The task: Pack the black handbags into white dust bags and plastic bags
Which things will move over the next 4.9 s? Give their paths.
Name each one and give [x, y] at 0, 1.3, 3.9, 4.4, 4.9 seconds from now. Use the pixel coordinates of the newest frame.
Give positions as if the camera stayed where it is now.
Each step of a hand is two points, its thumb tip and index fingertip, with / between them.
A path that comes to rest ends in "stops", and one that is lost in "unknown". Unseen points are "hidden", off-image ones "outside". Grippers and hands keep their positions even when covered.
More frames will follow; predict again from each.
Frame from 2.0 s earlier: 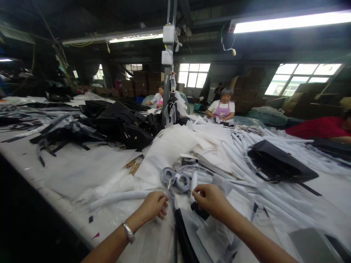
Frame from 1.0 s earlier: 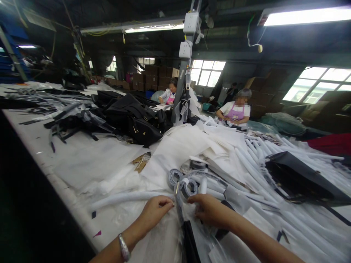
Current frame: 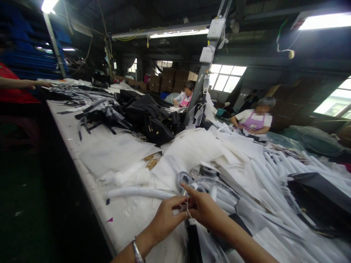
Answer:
black handbag with coiled strap and white wrapping: [206, 247] outside hidden hidden outside
black handbag with gold clasp and plastic-wrapped handle: [324, 203] [324, 203] [324, 203] [342, 209] [343, 250]
left hand: [192, 213]/[193, 198] outside unknown
right hand: [192, 214]/[180, 185] [204, 197]/[200, 196] outside [324, 185]/[321, 184] outside

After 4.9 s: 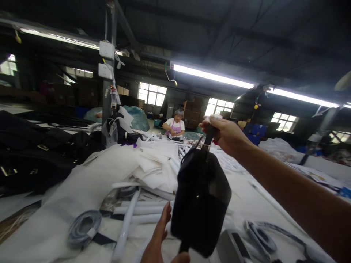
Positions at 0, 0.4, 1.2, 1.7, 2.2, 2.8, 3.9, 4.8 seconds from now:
black handbag with gold clasp and plastic-wrapped handle: [200, 201] outside outside outside outside outside outside outside
left hand: [185, 250]/[168, 205] outside outside outside outside outside outside outside
right hand: [208, 116]/[204, 119] [137, 252]/[135, 244] outside outside outside outside outside outside

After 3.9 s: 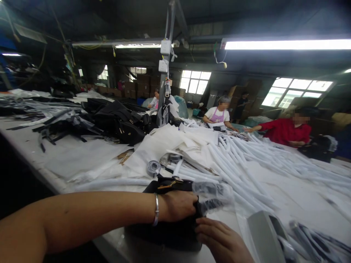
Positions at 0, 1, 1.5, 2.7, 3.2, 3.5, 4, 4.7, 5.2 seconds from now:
black handbag with gold clasp and plastic-wrapped handle: [165, 223] [167, 218] [175, 219] [171, 216] [168, 228] [166, 233] [162, 226] [146, 218] [147, 216]
left hand: [193, 214]/[189, 215] [190, 222]/[191, 222] [193, 214]/[191, 219] [192, 221]/[188, 221] [188, 223]/[190, 222] [190, 225]/[198, 226] [162, 183]/[169, 181] [198, 172]/[195, 180] [169, 167]/[169, 175]
right hand: [206, 240]/[199, 238] [208, 244]/[201, 239] [206, 239]/[202, 237] [213, 241]/[206, 235] [215, 230]/[207, 228] [216, 235]/[207, 235] [212, 207]/[204, 191] [169, 192]/[176, 182] [151, 193]/[154, 185]

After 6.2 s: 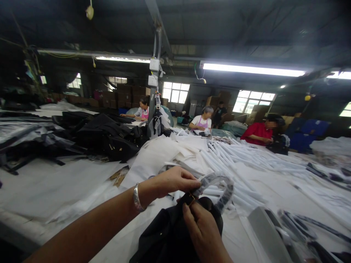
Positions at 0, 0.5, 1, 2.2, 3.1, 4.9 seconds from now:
black handbag with gold clasp and plastic-wrapped handle: [175, 235] [176, 234] [180, 230] [181, 250] [191, 249] [208, 221]
left hand: [205, 184]/[202, 190] [200, 179]/[191, 187] [208, 181]/[209, 196] [193, 224]/[189, 205] [178, 211]/[181, 199] [152, 206]/[152, 206]
right hand: [185, 204]/[183, 216] [184, 207]/[178, 213] [185, 206]/[178, 215] [190, 203]/[182, 195] [221, 177]/[207, 175] [180, 223]/[182, 204]

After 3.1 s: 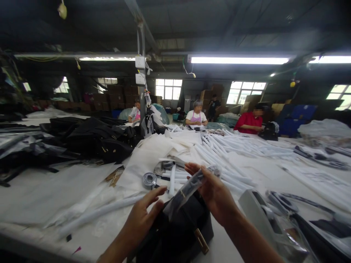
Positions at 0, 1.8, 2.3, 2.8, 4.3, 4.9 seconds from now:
black handbag with gold clasp and plastic-wrapped handle: [178, 230] [195, 206] stops
crinkled clear plastic sleeve: hidden [146, 225] [140, 228] [142, 247] [140, 230] [140, 230]
clear plastic strap sleeve: hidden hidden hidden hidden [115, 233] [149, 258]
left hand: [166, 200]/[170, 190] [147, 200]/[147, 200] [148, 201]/[146, 200] [151, 230]/[150, 213] [111, 219]/[112, 219] [150, 236]/[152, 241]
right hand: [202, 165]/[191, 164] [172, 211]/[174, 195] unknown

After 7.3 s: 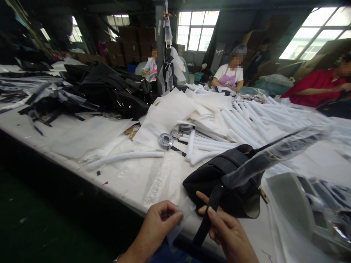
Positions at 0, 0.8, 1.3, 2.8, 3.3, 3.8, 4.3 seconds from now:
black handbag with gold clasp and plastic-wrapped handle: [226, 183] [224, 183] [226, 181] [231, 184] [251, 196] [251, 189] [245, 186]
clear plastic strap sleeve: [181, 219] [175, 229] [181, 228] [212, 201] [229, 221] [229, 217] [226, 213]
left hand: [185, 214]/[180, 216] [179, 225]/[175, 227] [185, 218]/[187, 214] [228, 185]/[226, 189] [246, 201]/[239, 202] [237, 199]/[234, 197] [231, 202]/[229, 205]
right hand: [209, 209]/[198, 213] [206, 199]/[201, 191] [202, 202]/[197, 194] [240, 220]/[240, 212] [280, 237]/[265, 230] [243, 207]/[234, 222] [239, 200]/[232, 217]

